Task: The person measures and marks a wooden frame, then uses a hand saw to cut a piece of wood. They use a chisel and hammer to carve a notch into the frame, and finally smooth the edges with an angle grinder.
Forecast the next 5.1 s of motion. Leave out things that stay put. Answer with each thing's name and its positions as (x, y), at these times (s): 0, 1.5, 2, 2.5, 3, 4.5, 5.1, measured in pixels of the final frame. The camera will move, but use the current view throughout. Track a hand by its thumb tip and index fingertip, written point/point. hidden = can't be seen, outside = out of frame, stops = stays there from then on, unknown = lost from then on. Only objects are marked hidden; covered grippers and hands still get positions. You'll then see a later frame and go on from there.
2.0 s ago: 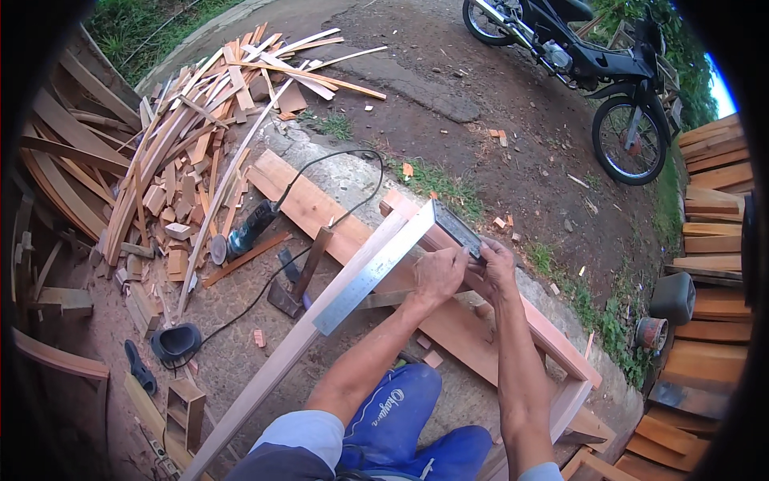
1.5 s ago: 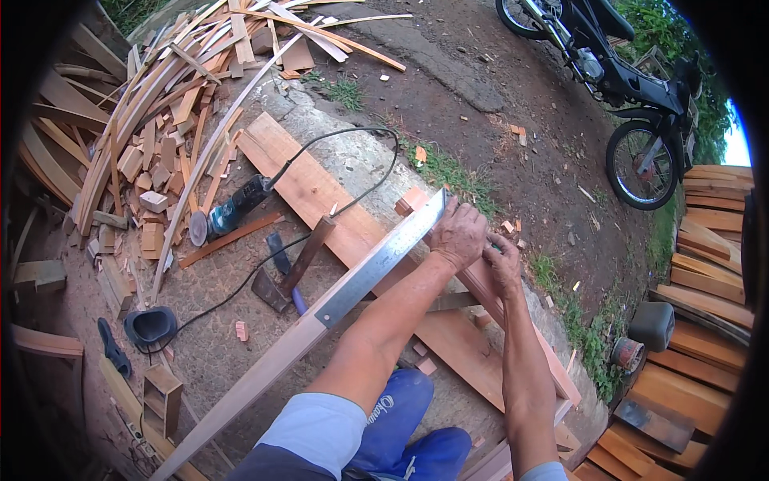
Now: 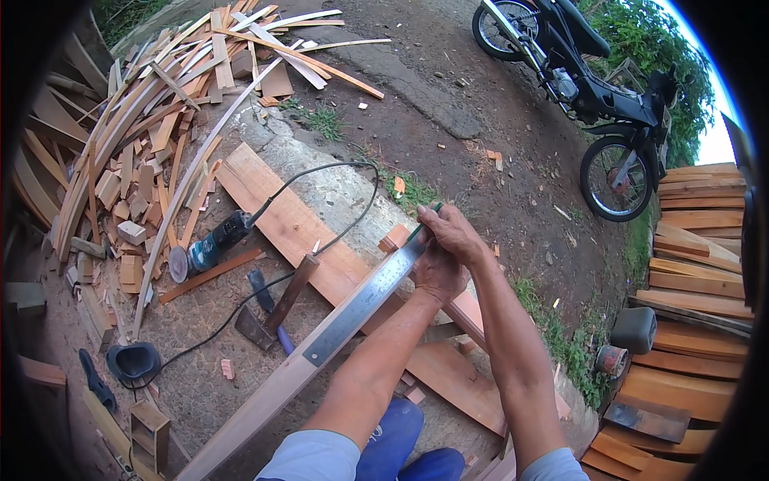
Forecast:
metal try square: (370, 295) (508, 381) (413, 396) (403, 425) stops
green pencil: (433, 213) hidden (433, 438) (421, 444) stops
left hand: (463, 265)/(456, 228) (456, 254)/(461, 228) (306, 333)/(304, 300) (276, 346)/(276, 314) (533, 396)/(543, 378) (546, 392)/(537, 386) (552, 401)/(538, 395)
right hand: (419, 208)/(421, 227) (551, 411)/(547, 408) (434, 432)/(432, 430) (446, 449)/(448, 439) (515, 454)/(497, 455) (500, 459)/(493, 459) (498, 459)/(489, 462)

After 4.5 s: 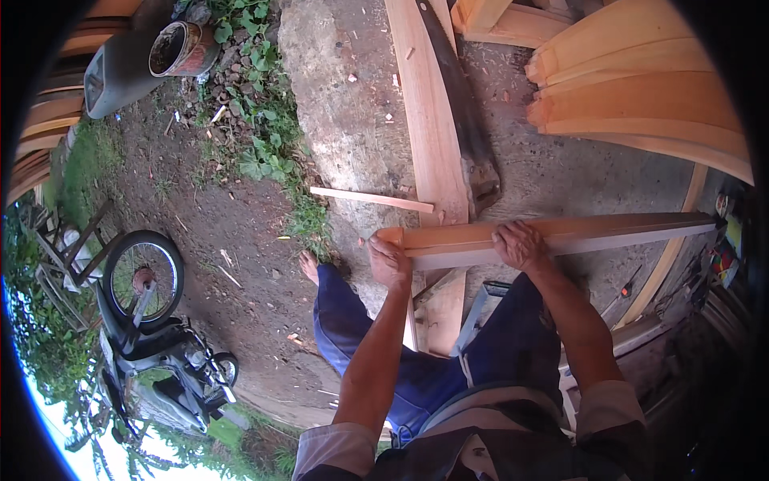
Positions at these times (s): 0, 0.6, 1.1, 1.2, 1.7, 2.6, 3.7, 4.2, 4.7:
hand saw with wooden handle: (463, 114) (463, 114) (485, 162) (489, 166) (475, 433) (385, 426) (385, 415) (382, 413) (376, 413)
left hand: (380, 237)/(381, 238) (381, 223)/(387, 222) (381, 212)/(390, 215) (379, 208)/(390, 213) (382, 186)/(383, 190) (410, 357)/(426, 345) (427, 347)/(448, 339) (431, 341)/(452, 330) (431, 341)/(453, 330)
right hand: (497, 236)/(499, 233) (497, 236)/(505, 233) (479, 183)/(492, 182) (485, 192)/(496, 193) (448, 417)/(472, 417) (357, 409)/(365, 410) (360, 406)/(367, 408) (357, 404)/(366, 407) (349, 407)/(358, 409)

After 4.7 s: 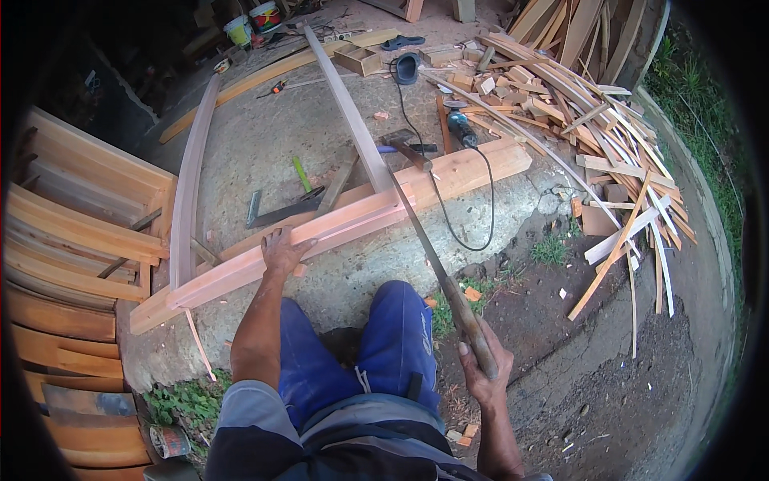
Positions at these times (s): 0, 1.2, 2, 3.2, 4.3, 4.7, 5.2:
hand saw with wooden handle: (440, 271) (433, 266) (422, 248) (440, 292) (427, 267) (435, 291) (433, 284)
right hand: (459, 343)/(478, 315) (448, 336)/(465, 309) (436, 314)/(448, 287) (455, 380)/(464, 351) (444, 332)/(452, 307) (456, 378)/(461, 350) (452, 370)/(460, 345)

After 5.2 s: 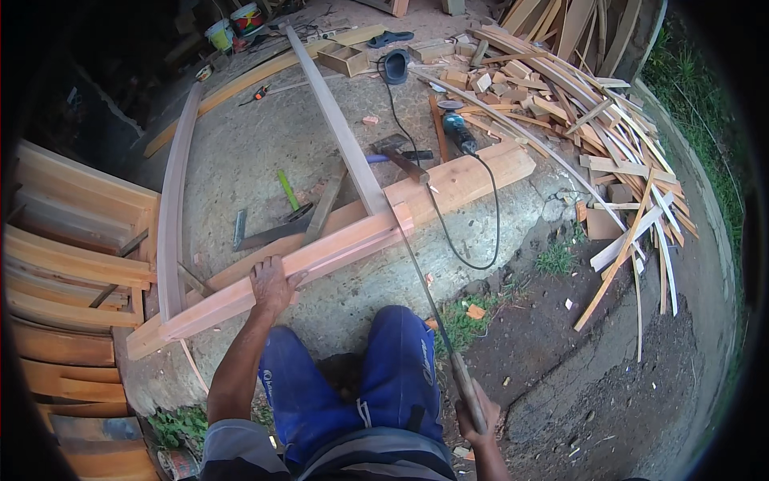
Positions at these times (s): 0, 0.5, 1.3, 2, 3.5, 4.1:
hand saw with wooden handle: (435, 313) (435, 309) (405, 226) (240, 286) (202, 345) (180, 379)
left hand: (306, 276)/(280, 264) (305, 275)/(279, 262) (311, 272)/(284, 260) (202, 317)/(187, 308) (188, 314)/(195, 317) (191, 315)/(197, 315)
right hand: (458, 400)/(466, 376) (457, 394)/(466, 364) (431, 301)/(443, 273) (315, 375)/(328, 378) (232, 417)/(242, 390) (204, 437)/(203, 419)

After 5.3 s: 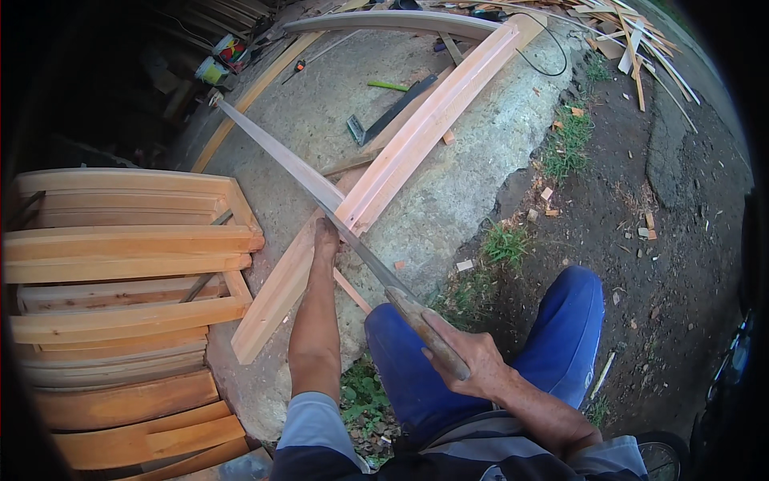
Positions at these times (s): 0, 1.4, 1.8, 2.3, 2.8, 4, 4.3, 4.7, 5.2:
hand saw with wooden handle: (375, 267) (356, 244) (341, 231) (342, 231) (340, 228) (404, 286) (330, 223) (359, 243) (363, 246)
right hand: (432, 359)/(429, 313) (403, 307)/(396, 267) (391, 291)/(384, 254) (387, 291)/(378, 255) (392, 291)/(382, 255) (456, 350)/(448, 315) (379, 275)/(372, 241) (404, 297)/(394, 258) (412, 302)/(401, 264)

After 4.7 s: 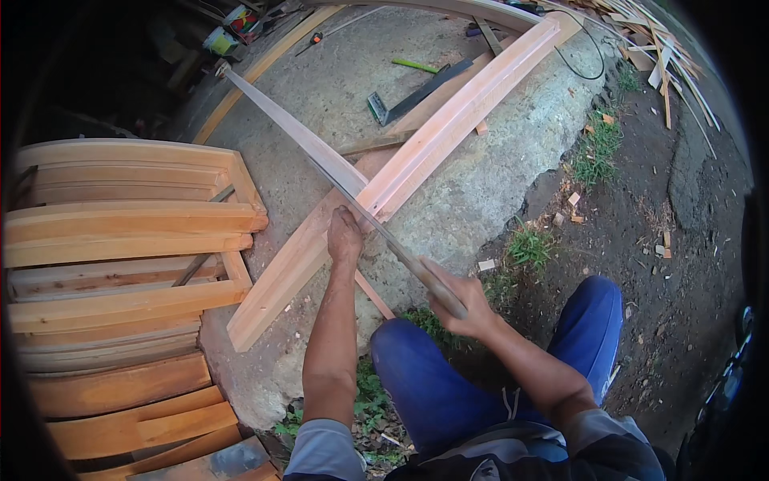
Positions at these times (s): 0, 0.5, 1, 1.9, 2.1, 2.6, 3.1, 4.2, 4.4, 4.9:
hand saw with wooden handle: (387, 237) (390, 240) (389, 237) (437, 289) (375, 221) (649, 216) (641, 259) hidden hidden hidden
three-sided pinkish wooden frame: (465, 111) (465, 111) (465, 111) (465, 111) (465, 111) (465, 111) (465, 111) (480, 109) (474, 126) (476, 125)
left hand: (342, 207)/(348, 216) (342, 207)/(346, 215) (344, 207)/(348, 214) (349, 206)/(352, 211) (347, 202)/(351, 206) (335, 210)/(334, 216) (360, 192)/(343, 184) (436, 171)/(414, 161) (407, 203)/(386, 187) (517, 85)/(496, 78)
right hand: (433, 301)/(426, 257) (440, 306)/(432, 264) (442, 306)/(435, 268) (484, 345)/(476, 312) (425, 278)/(422, 241) (627, 289)/(639, 267) (622, 330)/(618, 311) (550, 127)/(534, 115) (553, 121)/(540, 109) (509, 32)/(503, 29)

